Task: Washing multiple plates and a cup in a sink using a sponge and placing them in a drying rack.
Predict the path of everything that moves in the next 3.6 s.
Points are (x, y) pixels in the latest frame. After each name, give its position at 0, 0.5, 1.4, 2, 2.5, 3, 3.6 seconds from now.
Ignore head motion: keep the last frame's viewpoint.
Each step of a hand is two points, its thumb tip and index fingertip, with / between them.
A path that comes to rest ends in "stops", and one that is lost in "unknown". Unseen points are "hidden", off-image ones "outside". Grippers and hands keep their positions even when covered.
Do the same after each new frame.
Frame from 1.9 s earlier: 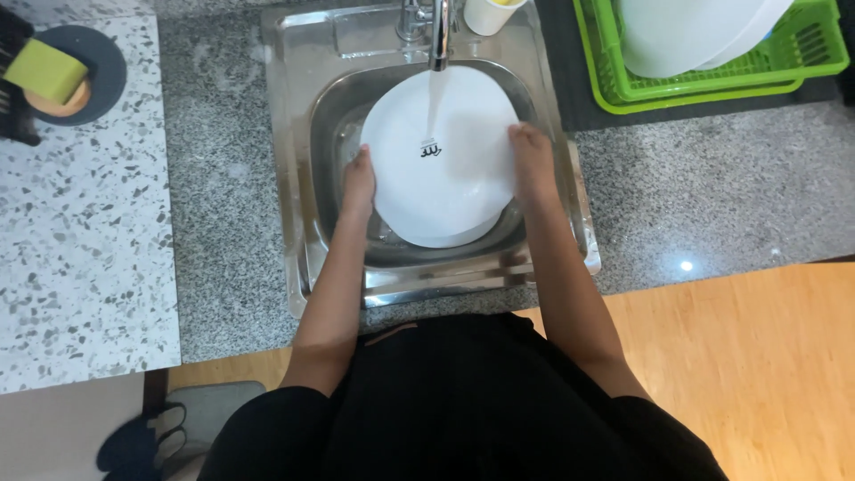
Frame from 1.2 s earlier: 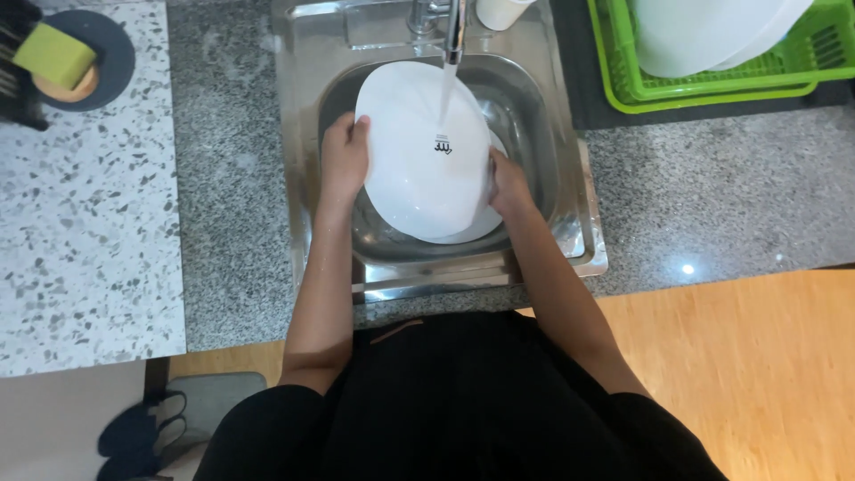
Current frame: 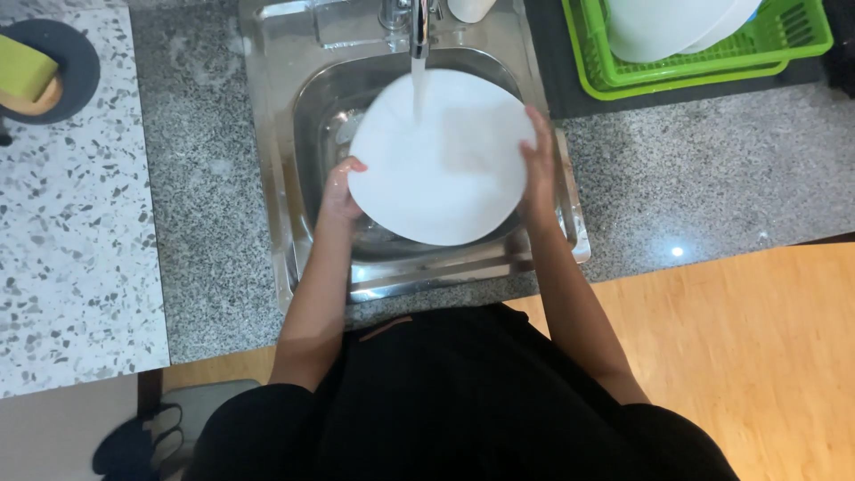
large white plate with logo: (442, 156) (399, 149) (401, 169) (683, 57) outside outside outside
left hand: (372, 162)/(385, 148) (362, 139)/(338, 109) (354, 178)/(319, 139) (398, 210)/(410, 195) (456, 239)/(491, 208) (467, 221)/(477, 186) (440, 190)/(437, 176)
right hand: (525, 142)/(531, 115) (443, 149)/(453, 148) (429, 222)/(403, 206) (710, 169)/(740, 158) outside outside outside/(691, 7)

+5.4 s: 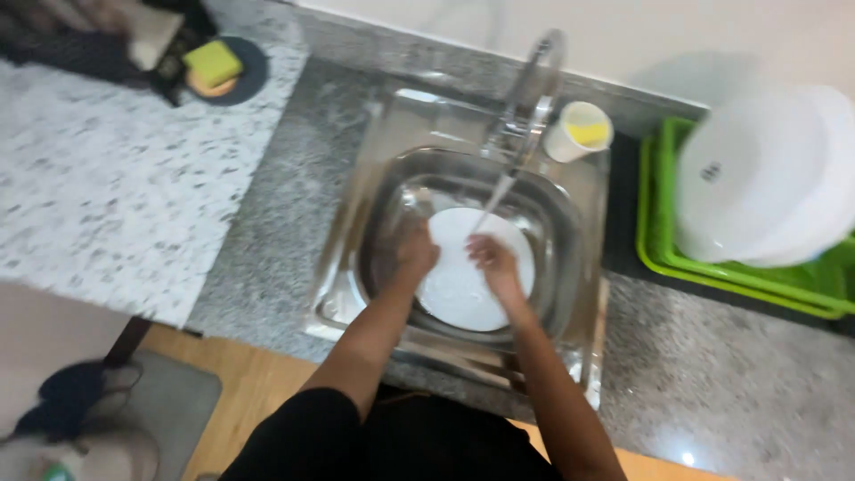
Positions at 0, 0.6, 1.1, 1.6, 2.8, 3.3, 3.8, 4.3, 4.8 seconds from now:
round white plate with logo: (470, 270) (467, 272) (467, 272) (467, 272) (492, 240) (497, 219) (507, 232) (492, 238) (498, 250)
left hand: (435, 242)/(421, 220) (458, 248)/(459, 218) (472, 291)/(481, 259) (479, 317)/(496, 296) (466, 223)/(467, 225) (487, 206)/(486, 209) (513, 223)/(519, 197) (467, 190)/(463, 199) (467, 206)/(473, 215)
right hand: (474, 250)/(467, 237) (459, 264)/(460, 254) unknown

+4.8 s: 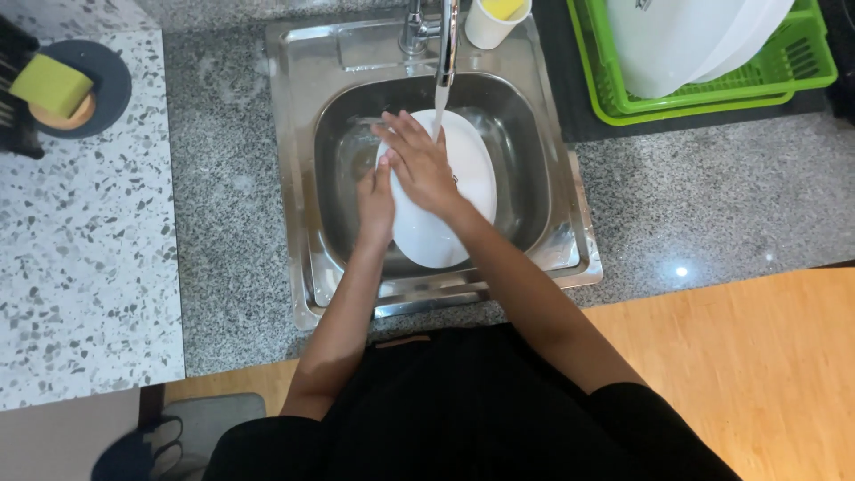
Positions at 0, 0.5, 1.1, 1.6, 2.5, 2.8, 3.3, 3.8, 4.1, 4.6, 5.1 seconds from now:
round white plate with logo: (438, 190) (428, 163) (451, 171) (439, 195) (502, 178) (666, 102) (755, 49) (730, 31) (706, 26) (693, 39) (693, 39)
yellow sponge: (502, 7) (502, 7) (502, 7) (502, 7) (502, 7) (502, 7) (502, 7) (502, 7) (502, 7) (518, 13) outside
left hand: (387, 157)/(399, 162) (360, 152)/(376, 162) (483, 171)/(488, 135) (394, 141)/(405, 168) (428, 155)/(427, 155) (650, 155)/(594, 68) (763, 21)/outside (749, 6)/outside (735, 11)/outside (510, 21)/(507, 6) outside
right hand: (391, 150)/(381, 126) (503, 137)/(495, 143) (526, 156)/(512, 165) (488, 219)/(483, 216) (577, 229)/(575, 229) (745, 191)/(723, 197) (818, 74)/(820, 46) (785, 52)/(783, 26) (746, 62)/(765, 49) (674, 164)/(710, 134) (621, 205)/(626, 183)

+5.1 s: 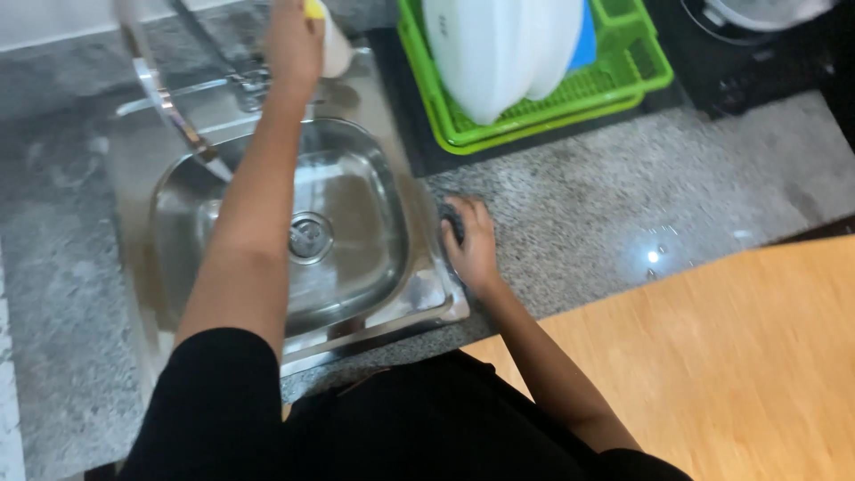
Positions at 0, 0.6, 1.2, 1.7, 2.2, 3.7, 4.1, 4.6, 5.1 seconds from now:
white plastic cup: (330, 45) (326, 149) (267, 214) (289, 218) (296, 199) (270, 199) (283, 206) (310, 234) (298, 205)
yellow sponge: (313, 9) (309, 141) (244, 219) (238, 235) (304, 233) (306, 251) (328, 244) (323, 270) hidden
left hand: (311, 16)/(305, 12) (284, 128)/(281, 123) (241, 205)/(232, 189) (218, 209)/(250, 228) (301, 199)/(314, 207) (288, 210)/(308, 223) (334, 221)/(323, 212) (323, 255)/(287, 194) (264, 184)/(277, 192)
right hand: (445, 220)/(445, 198) (334, 147)/(335, 143) (273, 205)/(293, 200) (299, 214)/(315, 206) (299, 207)/(320, 174) (264, 200)/(292, 168) (282, 237)/(282, 195) (346, 220)/(339, 240) (317, 264)/(312, 243)

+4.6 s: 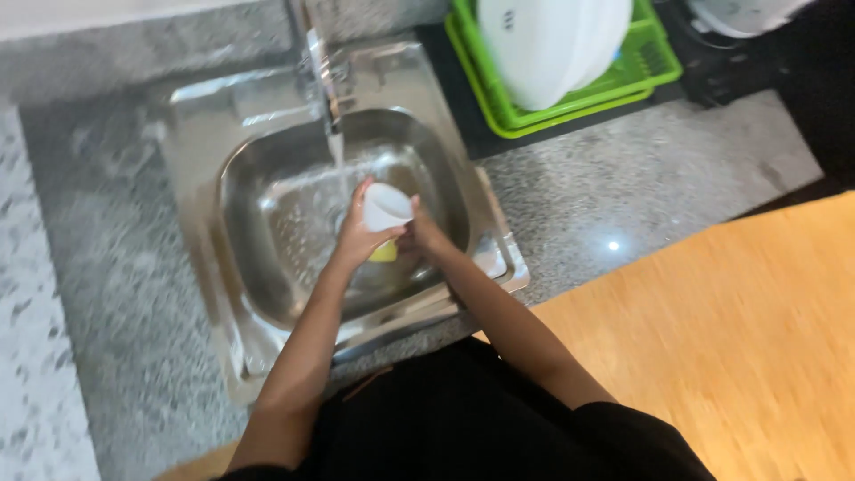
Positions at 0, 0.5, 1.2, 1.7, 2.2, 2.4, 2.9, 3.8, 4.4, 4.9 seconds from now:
white plastic cup: (386, 210) (366, 184) (339, 190) (224, 262) (149, 280) (117, 279) (97, 279) stops
yellow sponge: (385, 250) hidden hidden (360, 169) (332, 189) (368, 164) (333, 248) (346, 234) (355, 225) (366, 227)
left hand: (408, 226)/(367, 171) (350, 160)/(346, 172) (310, 173)/(359, 184) (189, 262)/(187, 240) (206, 278)/(93, 289) (174, 277)/(66, 296) (149, 292)/(55, 312) (224, 301)/(215, 287) (336, 236)/(335, 230) (354, 224)/(350, 222)
right hand: (413, 197)/(394, 222) (361, 250)/(355, 229) (409, 187)/(410, 174) (350, 180)/(363, 163) (329, 194)/(322, 169) (361, 169)/(372, 147) (329, 247)/(309, 233) (336, 215)/(344, 223) (358, 195)/(342, 207) (358, 205)/(353, 206)

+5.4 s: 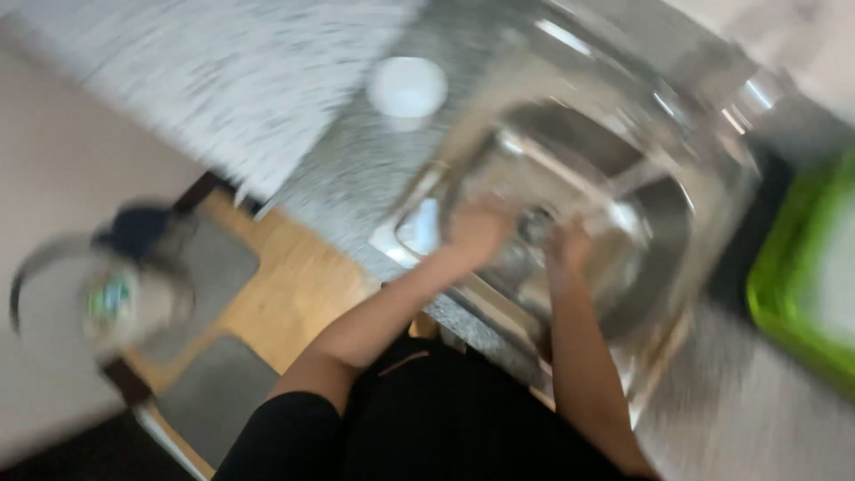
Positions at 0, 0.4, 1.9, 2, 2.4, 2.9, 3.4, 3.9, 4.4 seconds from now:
yellow sponge: (563, 239) (557, 251) hidden (507, 227) (704, 237) (680, 199) (681, 160) (668, 179) (683, 172)
left hand: (505, 221)/(503, 221) (383, 203)/(383, 200) (125, 250)/(136, 240) (159, 213)/(171, 206) (611, 256)/(622, 246) (677, 185)/(681, 176) (689, 171)/(700, 152) (693, 174)/(672, 178) (710, 145)/(717, 150)

